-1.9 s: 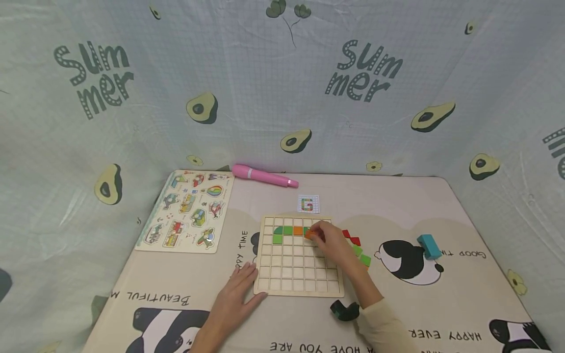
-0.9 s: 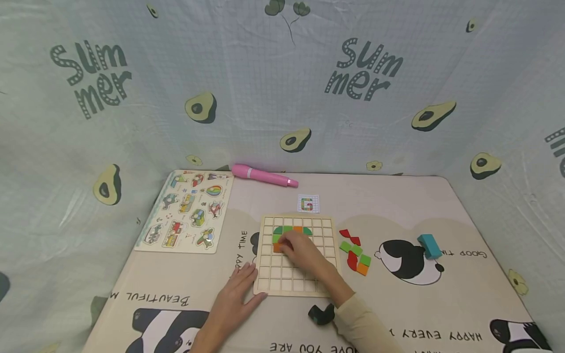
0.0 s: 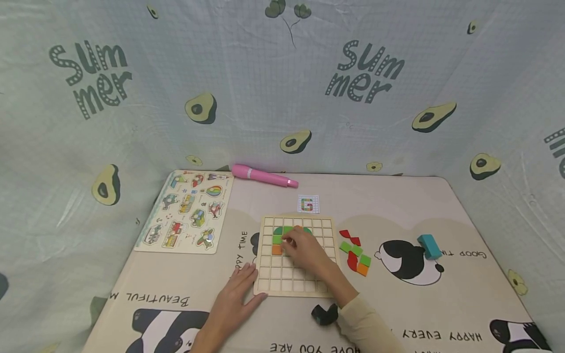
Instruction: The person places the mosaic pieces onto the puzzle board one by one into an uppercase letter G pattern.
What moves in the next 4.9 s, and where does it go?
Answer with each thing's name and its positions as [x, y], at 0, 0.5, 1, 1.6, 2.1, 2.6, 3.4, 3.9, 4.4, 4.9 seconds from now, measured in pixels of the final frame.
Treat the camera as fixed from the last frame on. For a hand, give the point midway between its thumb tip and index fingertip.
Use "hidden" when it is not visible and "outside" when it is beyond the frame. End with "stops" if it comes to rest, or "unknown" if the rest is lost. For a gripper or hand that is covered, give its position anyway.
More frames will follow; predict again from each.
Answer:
green square tile: [345, 246] [345, 246] [345, 246] [345, 246] [346, 247] [344, 244] [309, 244] [286, 256] [276, 261] [275, 262]
right hand: [278, 243] [291, 239] [314, 237] [336, 241] [341, 245] [338, 244] [305, 244] [283, 255] [273, 260] [272, 260]

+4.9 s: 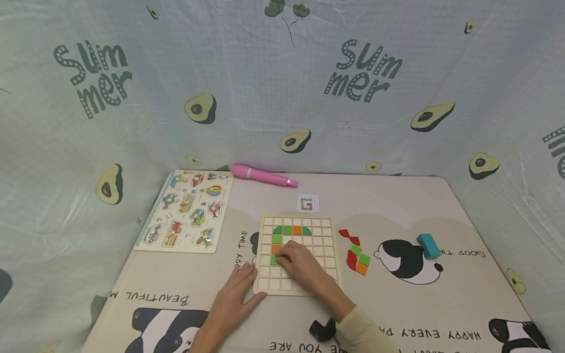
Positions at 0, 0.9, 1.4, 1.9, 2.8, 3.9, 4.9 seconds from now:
red quarter-circle tile: [344, 232] [344, 232] [344, 232] [344, 233] [331, 234] [279, 262] [276, 270]
right hand: [271, 258] [309, 238] [329, 230] [339, 232] [327, 234] [274, 265] [272, 271]

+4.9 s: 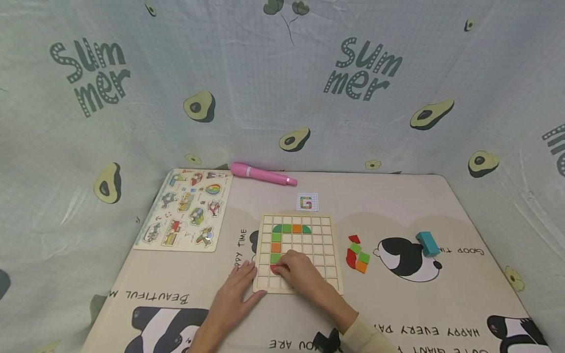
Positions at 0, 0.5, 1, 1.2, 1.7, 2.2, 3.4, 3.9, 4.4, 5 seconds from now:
green square tile: [355, 248] [355, 248] [355, 248] [355, 248] [356, 247] [355, 247] [318, 252] [294, 263] [285, 269] [286, 269]
right hand: [271, 270] [284, 260] [317, 246] [331, 244] [351, 245] [354, 251] [316, 252] [292, 264] [283, 268] [288, 262]

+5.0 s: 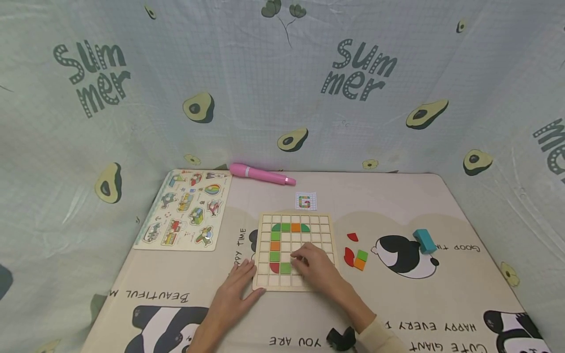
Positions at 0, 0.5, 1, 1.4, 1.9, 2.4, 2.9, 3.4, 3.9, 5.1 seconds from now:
orange square tile: [359, 264] [359, 264] [359, 264] [359, 264] [359, 263] [359, 266] [352, 258] [327, 255] [302, 265] [297, 268]
right hand: [287, 260] [311, 250] [339, 250] [351, 257] [354, 265] [354, 268] [349, 258] [323, 257] [298, 266] [301, 259]

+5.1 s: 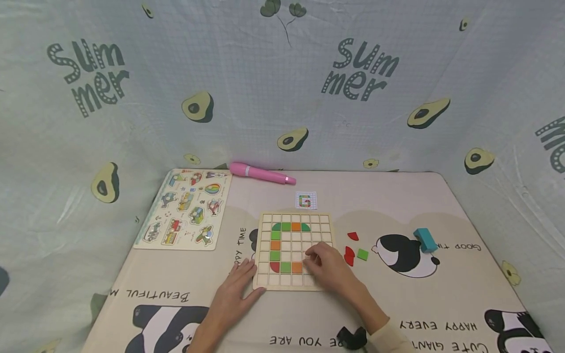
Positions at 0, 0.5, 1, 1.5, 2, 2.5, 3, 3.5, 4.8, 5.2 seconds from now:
red quarter-circle tile: [353, 236] [353, 236] [353, 236] [353, 235] [353, 236] [347, 236] [334, 240] [318, 256] [307, 267] [307, 267]
right hand: [301, 259] [321, 246] [339, 236] [349, 234] [349, 235] [344, 236] [330, 241] [313, 257] [305, 263] [315, 257]

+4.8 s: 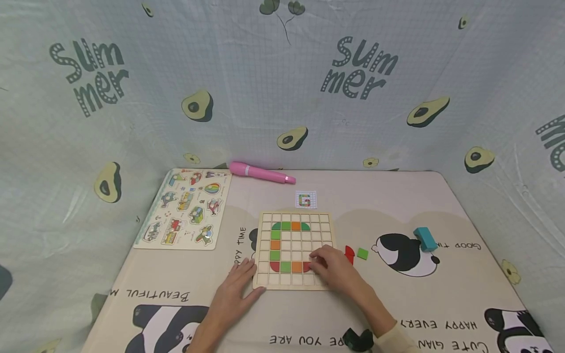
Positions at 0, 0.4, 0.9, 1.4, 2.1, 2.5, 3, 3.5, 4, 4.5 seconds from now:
green square tile: [362, 253] [362, 253] [362, 253] [362, 253] [364, 252] [359, 248] [339, 245] [317, 252] [307, 256] [306, 256]
right hand: [305, 263] [315, 256] [334, 249] [352, 249] [358, 254] [356, 248] [337, 246] [315, 251] [305, 255] [304, 255]

